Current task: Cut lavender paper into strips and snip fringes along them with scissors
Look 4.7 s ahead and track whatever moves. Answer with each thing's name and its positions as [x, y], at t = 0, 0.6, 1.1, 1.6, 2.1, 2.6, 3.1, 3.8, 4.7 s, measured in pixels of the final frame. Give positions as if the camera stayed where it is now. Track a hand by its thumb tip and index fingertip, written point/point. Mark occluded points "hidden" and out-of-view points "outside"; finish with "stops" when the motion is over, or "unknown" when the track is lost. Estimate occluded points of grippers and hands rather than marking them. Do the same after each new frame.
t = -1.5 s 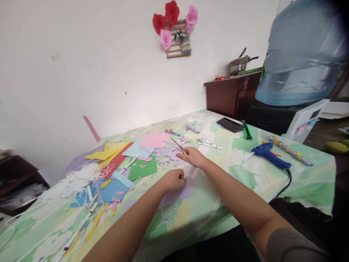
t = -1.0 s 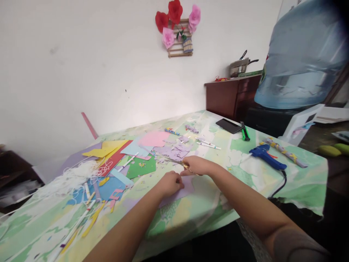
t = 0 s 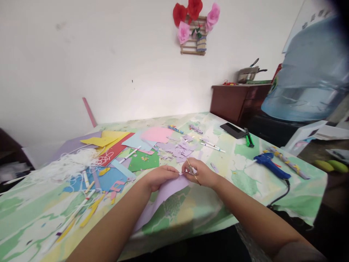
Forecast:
gold-handled scissors: [192, 170] [190, 172] [191, 170] [188, 171] [188, 173] [189, 172] [192, 172] [191, 163] [174, 151]
long lavender paper strip: [164, 194] [166, 189] [163, 186] [168, 193] [169, 197] [169, 197] [169, 197] [169, 196] [157, 186]
left hand: [180, 175]/[179, 175] [176, 176]/[178, 176] [173, 170]/[173, 171] [179, 173]/[178, 177] [182, 176]/[179, 178] [182, 180]/[178, 181] [182, 180]/[179, 182] [181, 179]/[178, 179] [161, 154]/[163, 152]
right hand: [187, 174]/[184, 172] [189, 177]/[187, 175] [190, 180]/[195, 170] [190, 177]/[193, 170] [189, 177]/[192, 170] [194, 174]/[194, 170] [197, 170]/[199, 171] [183, 172]/[187, 170] [165, 161]/[170, 159]

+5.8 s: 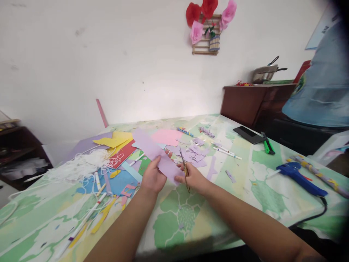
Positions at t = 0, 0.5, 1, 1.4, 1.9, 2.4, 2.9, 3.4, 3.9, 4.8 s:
gold-handled scissors: [185, 170] [200, 155] [201, 154] [203, 154] [192, 168] [189, 175] [187, 180] [187, 181] stops
long lavender paper strip: [158, 156] [174, 156] [175, 158] [187, 162] [164, 166] [166, 171] [167, 174] [167, 172] [168, 173] [165, 175]
left hand: [162, 156]/[164, 152] [170, 160]/[173, 163] [176, 163]/[177, 166] [181, 168]/[179, 157] [163, 157]/[166, 157] [164, 160]/[167, 158] [166, 161]/[168, 162] [165, 160]/[167, 161] [166, 161]/[168, 162] [164, 160]/[166, 166]
right hand: [178, 177]/[180, 170] [192, 164]/[194, 161] [193, 159]/[195, 158] [196, 161]/[196, 161] [189, 173]/[197, 173] [186, 184]/[197, 183] [186, 189]/[197, 189] [185, 189]/[195, 189] [185, 189]/[195, 190] [183, 191]/[193, 191]

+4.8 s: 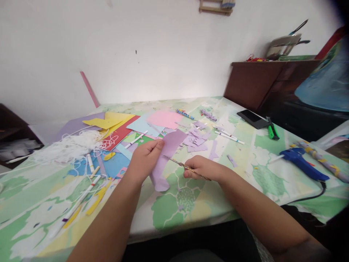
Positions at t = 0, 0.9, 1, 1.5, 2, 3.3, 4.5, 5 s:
gold-handled scissors: [187, 167] [188, 165] [191, 156] [207, 140] [212, 140] [190, 152] [180, 158] [190, 156]
long lavender paper strip: [164, 159] [162, 157] [161, 156] [180, 149] [187, 140] [177, 155] [169, 148] [179, 162]
left hand: [162, 143]/[165, 149] [161, 141]/[163, 147] [160, 141]/[163, 147] [177, 155]/[175, 146] [184, 148]/[184, 150] [177, 148]/[176, 146] [183, 159]/[185, 160] [184, 172]/[184, 162]
right hand: [183, 175]/[194, 176] [185, 174]/[196, 173] [189, 164]/[198, 165] [193, 145]/[200, 147] [199, 142]/[197, 139] [181, 158]/[184, 158] [186, 165]/[185, 160] [192, 166]/[194, 165]

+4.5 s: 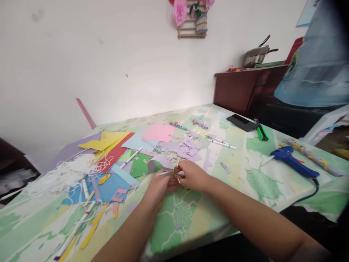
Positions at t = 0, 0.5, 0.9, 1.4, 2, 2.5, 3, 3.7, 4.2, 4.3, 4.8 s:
gold-handled scissors: [173, 172] [183, 169] [186, 168] [183, 170] [187, 173] [212, 160] [218, 163] stops
long lavender paper strip: [162, 164] [173, 177] [180, 181] [178, 182] [174, 179] [180, 182] [151, 193] [153, 190] stops
left hand: [175, 174]/[178, 174] [179, 187]/[178, 176] [184, 191]/[183, 175] [188, 197]/[182, 174] [186, 193]/[184, 177] [184, 189]/[184, 178] [183, 192]/[181, 187] [177, 197]/[182, 186] [178, 197]/[182, 187] [178, 197]/[183, 187] [178, 201]/[183, 189]
right hand: [179, 179]/[178, 174] [186, 179]/[188, 178] [189, 179]/[189, 177] [189, 180]/[192, 177] [193, 179]/[191, 176] [214, 165]/[219, 164] [186, 185]/[185, 180] [185, 191]/[189, 192] [186, 195]/[186, 195] [186, 195]/[186, 195] [187, 196]/[184, 193]

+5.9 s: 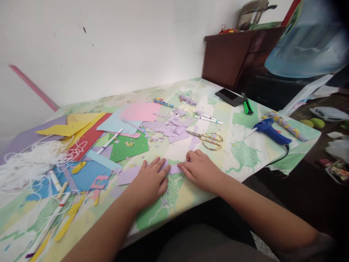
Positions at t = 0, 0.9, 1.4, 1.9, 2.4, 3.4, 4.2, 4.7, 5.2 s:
gold-handled scissors: [206, 138] [205, 138] [202, 138] [213, 139] [208, 156] [201, 161] [194, 155] stops
long lavender paper strip: [140, 173] [144, 174] [147, 173] [145, 173] [145, 172] [144, 171] [144, 177] [142, 180] [141, 179]
left hand: [167, 180]/[172, 168] [174, 178]/[174, 167] [186, 165]/[184, 169] [178, 160]/[179, 163] [180, 162]/[181, 164] [180, 164]/[182, 167] [192, 182]/[187, 165] [192, 181]/[186, 164] [190, 181]/[186, 168]
right hand: [183, 167]/[182, 169] [210, 148]/[209, 144] [210, 143]/[213, 144] [215, 146]/[222, 147] [212, 168]/[216, 156] [204, 171]/[209, 159] [199, 161]/[202, 150] [198, 155]/[202, 148] [200, 154]/[203, 148]

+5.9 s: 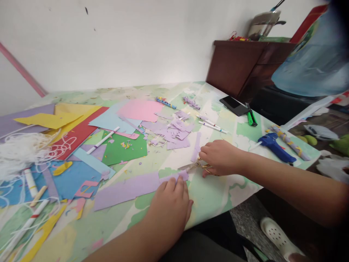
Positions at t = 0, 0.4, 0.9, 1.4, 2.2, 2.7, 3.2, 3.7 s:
gold-handled scissors: [196, 164] [193, 166] [189, 165] [188, 165] [191, 171] [199, 176] [206, 182] [204, 184]
long lavender paper strip: [139, 187] [132, 211] [172, 178] [173, 179] [171, 179] [176, 188] [182, 192] [180, 191]
left hand: [191, 200]/[188, 183] [193, 204]/[190, 186] [175, 185]/[169, 186] [167, 179]/[168, 183] [167, 175]/[167, 176] [174, 181]/[175, 182] [179, 186]/[179, 187] [174, 187]/[175, 186]
right hand: [203, 175]/[206, 161] [198, 175]/[202, 162] [195, 174]/[198, 161] [194, 177]/[197, 162] [199, 185]/[202, 171] [206, 191]/[207, 174] [212, 199]/[215, 182] [212, 205]/[214, 184]

